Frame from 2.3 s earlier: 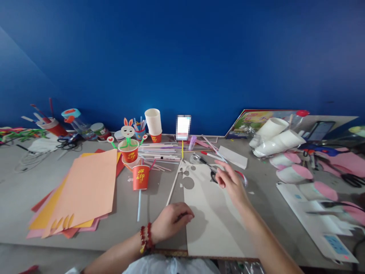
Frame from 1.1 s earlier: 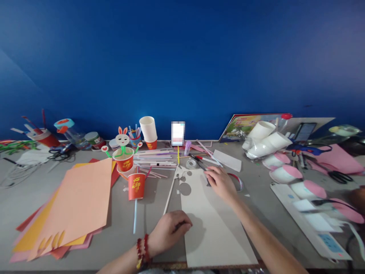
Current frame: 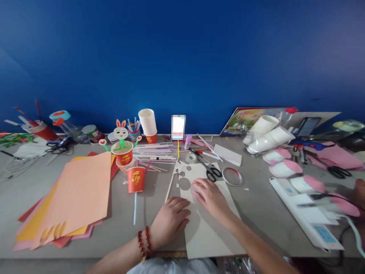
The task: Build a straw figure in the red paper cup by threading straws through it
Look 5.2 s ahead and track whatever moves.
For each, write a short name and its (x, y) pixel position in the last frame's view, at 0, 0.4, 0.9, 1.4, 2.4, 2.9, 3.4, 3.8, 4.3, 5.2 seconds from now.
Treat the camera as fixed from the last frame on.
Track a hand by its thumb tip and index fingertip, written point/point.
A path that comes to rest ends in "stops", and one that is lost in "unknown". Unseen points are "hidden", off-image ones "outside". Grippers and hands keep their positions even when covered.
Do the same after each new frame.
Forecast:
long white straw: (171, 183) (170, 182) (164, 181) stops
white marker pen: (212, 156) (212, 156) (212, 156) (212, 156) (212, 156) (212, 156) (212, 156) (213, 157) (232, 162) (213, 157)
left hand: (187, 219)/(192, 216) (188, 220)/(192, 216) (188, 220)/(193, 217) (188, 218)/(192, 217) (188, 221)/(191, 208) (188, 211)/(189, 201) (189, 215)/(191, 215) stops
right hand: (195, 191)/(190, 186) (181, 187)/(174, 181) (182, 187)/(174, 190) (180, 195)/(175, 197) (171, 238)/(172, 231) (177, 225)/(181, 223) (210, 163)/(211, 165) (219, 160)/(218, 160) (240, 156)/(239, 156) (220, 163)/(218, 162)

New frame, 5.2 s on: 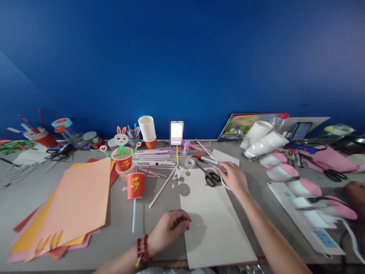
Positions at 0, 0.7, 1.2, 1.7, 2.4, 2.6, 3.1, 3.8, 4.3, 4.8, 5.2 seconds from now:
left hand: (189, 223)/(192, 224) (190, 228)/(193, 231) (176, 233)/(179, 213) (177, 221)/(175, 196) (178, 239)/(180, 203) (184, 225)/(184, 194) (183, 217)/(182, 191) (181, 216)/(186, 199) (195, 219)/(205, 222) (175, 192)/(188, 187) (172, 191)/(186, 191)
right hand: (218, 168)/(217, 166) (192, 201)/(187, 195) (176, 194)/(170, 184) (195, 201)/(187, 194) (196, 212)/(190, 199) (196, 212)/(189, 198) (196, 212)/(189, 199) (193, 217)/(185, 206) unknown

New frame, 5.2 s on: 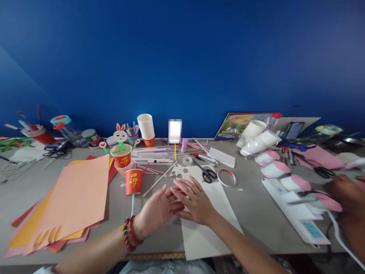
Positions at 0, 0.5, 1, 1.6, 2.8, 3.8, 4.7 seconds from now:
small clear tape roll: (188, 161) (188, 161) (187, 160) (176, 196) (173, 213) (175, 210) (176, 205)
left hand: (169, 185)/(184, 185) (181, 228)/(188, 207) (188, 242)/(190, 214) (180, 203)/(178, 181) (167, 190)/(180, 201) (170, 206)/(180, 195) (176, 216)/(178, 191)
right hand: (174, 213)/(170, 189) (201, 182)/(197, 175) (189, 164)/(187, 163) (183, 205)/(178, 202) (163, 227)/(169, 200) (180, 212)/(172, 199) (187, 201)/(182, 199)

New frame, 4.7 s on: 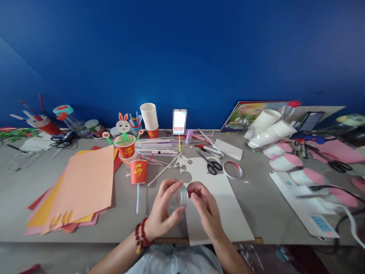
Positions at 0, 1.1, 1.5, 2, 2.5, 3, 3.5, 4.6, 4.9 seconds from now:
small clear tape roll: (181, 196) (180, 196) (188, 198) (192, 152) (190, 150) stops
left hand: (182, 207)/(184, 183) (184, 209)/(183, 182) (175, 200)/(179, 198) (181, 204)/(190, 202) (187, 211)/(193, 205) (186, 210)/(190, 203) (185, 211)/(189, 206) (186, 215)/(190, 207) (187, 219)/(191, 208)
right hand: (192, 193)/(188, 191) (183, 202)/(181, 203) (194, 198)/(189, 202) (194, 157)/(193, 156) (186, 161)/(181, 160) (188, 161)/(186, 162) (213, 131)/(211, 131) (181, 164)/(178, 160) (172, 178)/(167, 170)

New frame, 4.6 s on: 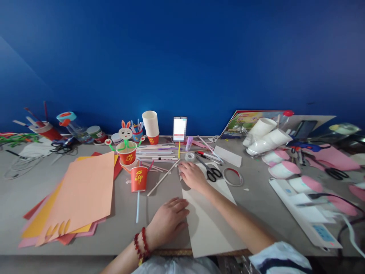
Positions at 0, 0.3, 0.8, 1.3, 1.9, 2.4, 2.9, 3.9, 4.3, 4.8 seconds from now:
black-handled scissors: (210, 171) (210, 171) (210, 171) (210, 171) (211, 175) (198, 218) (188, 217) (188, 216) (183, 213) (181, 211)
left hand: (188, 224)/(191, 216) (188, 229)/(192, 217) (184, 231)/(189, 218) (184, 233)/(190, 219) (183, 234)/(192, 216) (186, 201)/(186, 197) (181, 196)/(179, 202) (175, 196)/(178, 200) (178, 198)/(176, 205) (173, 194)/(175, 202)
right hand: (182, 171)/(178, 167) (173, 185)/(168, 177) (175, 193)/(169, 180) (202, 189)/(199, 176) (209, 178)/(206, 172) (203, 202)/(192, 203) (192, 213)/(185, 211) (195, 214)/(186, 211) (190, 215)/(182, 209) (187, 214)/(179, 209)

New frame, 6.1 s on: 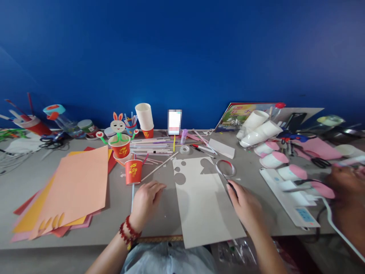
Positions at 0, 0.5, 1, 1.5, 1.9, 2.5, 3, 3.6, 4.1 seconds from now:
black-handled scissors: (227, 183) (228, 179) (227, 175) stops
red cup with bunny figure: (120, 147) (120, 147) (120, 147) (120, 147) (120, 147) (120, 147) (122, 145) (126, 137) (132, 136)
left hand: (160, 188)/(167, 184) (183, 217)/(189, 201) (181, 218)/(187, 201) (181, 211)/(187, 195) (172, 206)/(185, 183) (138, 179)/(137, 166) (137, 177)/(126, 164) (143, 182)/(139, 167) (135, 144)/(118, 133)
right hand: (228, 188)/(227, 182) (228, 183)/(229, 179) (225, 179)/(231, 174) (200, 183)/(195, 181) (178, 198)/(171, 199) (180, 185)/(175, 179) (180, 183)/(176, 177) stops

